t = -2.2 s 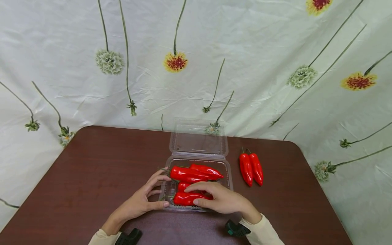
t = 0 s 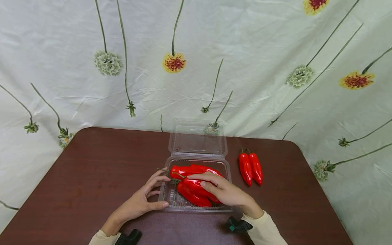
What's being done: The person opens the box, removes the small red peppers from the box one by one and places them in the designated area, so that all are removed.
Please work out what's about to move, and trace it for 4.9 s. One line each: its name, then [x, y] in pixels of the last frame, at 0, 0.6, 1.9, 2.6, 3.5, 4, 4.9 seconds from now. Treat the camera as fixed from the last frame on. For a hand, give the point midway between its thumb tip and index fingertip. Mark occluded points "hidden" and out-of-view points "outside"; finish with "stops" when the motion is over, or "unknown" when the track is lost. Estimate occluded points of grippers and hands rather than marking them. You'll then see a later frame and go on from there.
small red pepper: [201, 189] [216, 170] [252, 155] [266, 162] [266, 169] [264, 169] [263, 168]
right hand: [186, 183] [202, 168] [240, 148] [256, 154] [255, 161] stops

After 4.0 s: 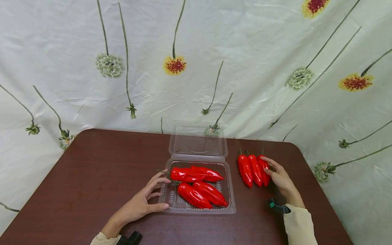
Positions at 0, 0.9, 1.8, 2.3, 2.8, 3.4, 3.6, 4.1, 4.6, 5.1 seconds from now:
right hand: [254, 162] [256, 161] [258, 160] [259, 161] [259, 162] [259, 161] [259, 160] [240, 156] [205, 162] [179, 170]

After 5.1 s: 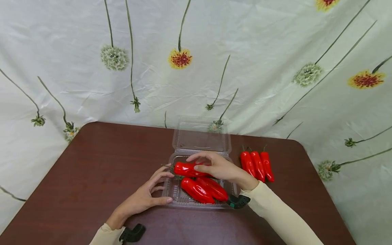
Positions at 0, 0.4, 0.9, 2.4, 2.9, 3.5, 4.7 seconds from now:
small red pepper: [192, 170] [192, 170] [192, 171] [198, 171] [211, 165] [228, 158] [272, 155]
right hand: [183, 165] [180, 168] [180, 172] [186, 170] [200, 162] [219, 154] [265, 148]

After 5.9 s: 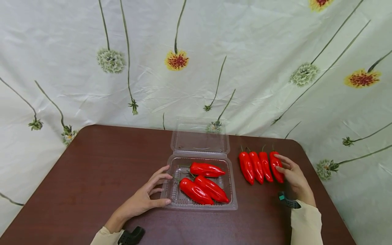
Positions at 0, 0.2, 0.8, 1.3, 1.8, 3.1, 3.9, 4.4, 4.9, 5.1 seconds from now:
right hand: [267, 160] [266, 160] [267, 161] [268, 161] [268, 161] [269, 155] [252, 151] [230, 156] [209, 166] [200, 172]

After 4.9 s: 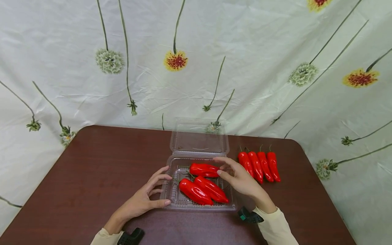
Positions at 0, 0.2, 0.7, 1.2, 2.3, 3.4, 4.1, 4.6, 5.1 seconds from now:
small red pepper: [195, 192] [195, 192] [195, 192] [195, 193] [193, 194] [193, 195] [197, 190] [204, 181] [220, 178]
right hand: [208, 166] [200, 172] [188, 182] [184, 187] [180, 189] [177, 190] [182, 187] [190, 179] [206, 170]

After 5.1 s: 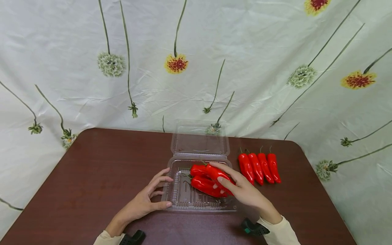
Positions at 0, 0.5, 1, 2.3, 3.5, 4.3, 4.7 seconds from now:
small red pepper: [220, 179] [235, 185] [245, 191] [252, 205] stops
right hand: [206, 172] [220, 173] [232, 178] [239, 193] [241, 196] [241, 195] [243, 190]

